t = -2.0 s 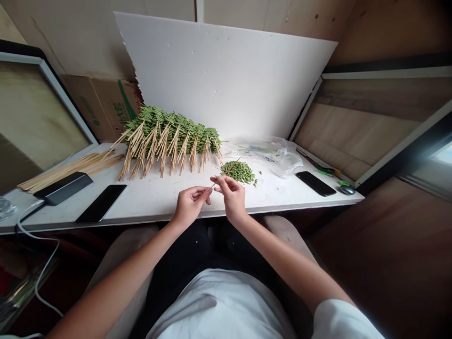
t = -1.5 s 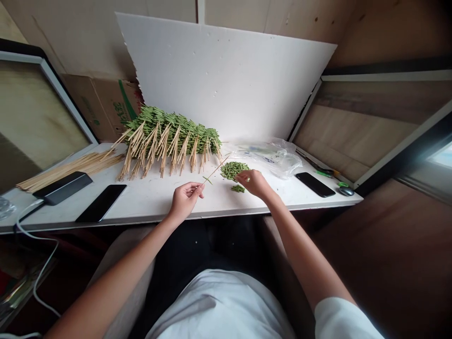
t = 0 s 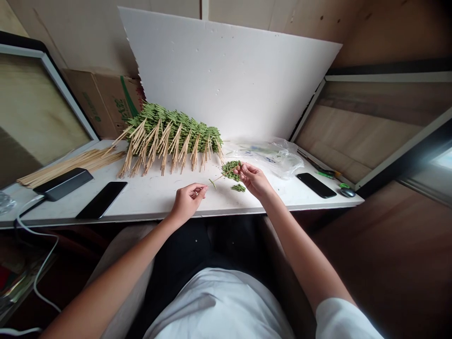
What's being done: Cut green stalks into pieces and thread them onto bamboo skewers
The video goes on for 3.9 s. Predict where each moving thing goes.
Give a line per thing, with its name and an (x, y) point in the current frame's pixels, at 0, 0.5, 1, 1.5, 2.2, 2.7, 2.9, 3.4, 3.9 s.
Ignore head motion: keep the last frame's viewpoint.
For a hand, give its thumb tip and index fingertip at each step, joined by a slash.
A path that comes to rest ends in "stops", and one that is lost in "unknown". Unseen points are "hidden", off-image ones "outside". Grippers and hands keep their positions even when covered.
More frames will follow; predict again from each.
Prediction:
green stalk piece: (238, 169) (235, 170) (236, 170) (235, 169) (228, 172) (214, 181) (213, 181) stops
right hand: (241, 165)/(238, 168) (240, 164)/(237, 166) (239, 166)/(237, 167) (239, 166)/(237, 167) (232, 169)/(230, 171) (215, 181)/(215, 183) (215, 181)/(213, 183) (241, 183)/(240, 185) (235, 182)/(239, 183)

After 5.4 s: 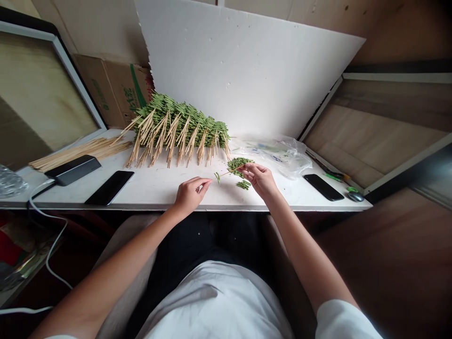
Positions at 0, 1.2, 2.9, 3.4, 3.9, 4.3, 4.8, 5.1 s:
green stalk piece: (242, 169) (230, 171) (221, 178) stops
green stalk piece: hidden hidden (250, 167) (243, 167) stops
right hand: (247, 163)/(245, 165) (230, 173)/(230, 171) (249, 165)/(246, 164) stops

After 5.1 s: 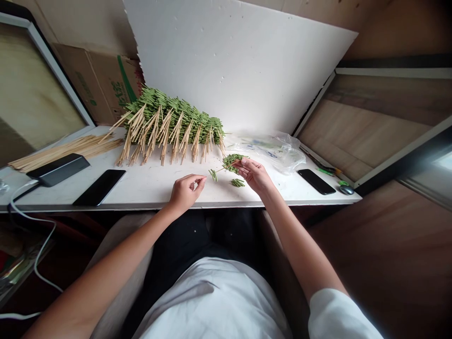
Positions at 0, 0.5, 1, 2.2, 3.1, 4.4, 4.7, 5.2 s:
green stalk piece: (236, 164) (235, 165) (235, 164) (215, 171) stops
right hand: (242, 160)/(239, 160) (241, 161)/(239, 161) (239, 159)/(238, 161) (235, 171)/(234, 170) (241, 164)/(239, 154) (250, 157)/(250, 155) (244, 159)/(241, 162) (241, 160)/(237, 160)

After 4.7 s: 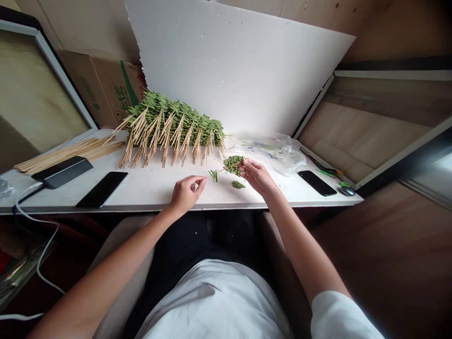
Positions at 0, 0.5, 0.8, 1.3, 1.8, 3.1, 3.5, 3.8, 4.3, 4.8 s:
green stalk piece: (242, 165) (236, 167) (235, 166) (239, 166) (239, 167) (221, 177) (217, 172) (219, 175) stops
right hand: (245, 161)/(242, 163) (242, 161)/(238, 162) (241, 162)/(239, 161) (241, 163)/(242, 161) (241, 164)/(242, 163) (222, 174)/(222, 176) (234, 167)/(232, 162) (241, 182)/(239, 183) stops

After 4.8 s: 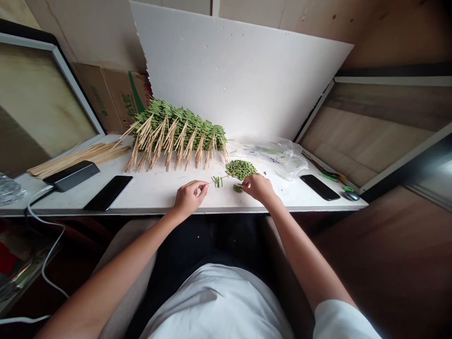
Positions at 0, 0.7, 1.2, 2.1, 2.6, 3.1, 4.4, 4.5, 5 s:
green stalk piece: (243, 186) (242, 168) (239, 170) (228, 174) (221, 174) (223, 177) stops
green stalk piece: hidden hidden hidden hidden hidden (242, 188) (241, 168) stops
right hand: (244, 187)/(243, 188) (243, 167)/(239, 168) (244, 166)/(240, 168) (231, 172)/(230, 174) (237, 170)/(232, 173) (244, 189)/(243, 190) (246, 165)/(242, 165) stops

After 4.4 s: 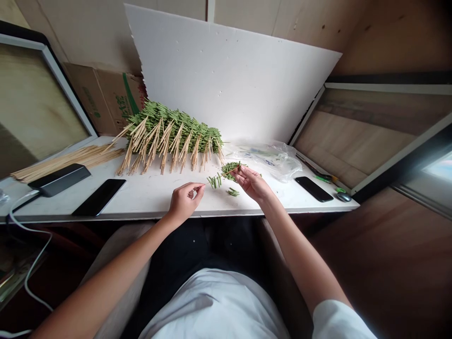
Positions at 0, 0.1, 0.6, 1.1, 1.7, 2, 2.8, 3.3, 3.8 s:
green stalk piece: (236, 170) (236, 171) (237, 173) (234, 172) (223, 180) (222, 180) (221, 179) (219, 174) (221, 175)
green stalk piece: hidden hidden hidden hidden hidden hidden (234, 191) (240, 173) (237, 171)
right hand: (241, 168)/(238, 168) (240, 168)/(237, 168) (239, 168)/(236, 169) (237, 168)/(235, 170) (223, 177)/(225, 182) (228, 180)/(225, 179) (235, 189)/(233, 192) (240, 170)/(238, 171) (240, 168)/(236, 169)

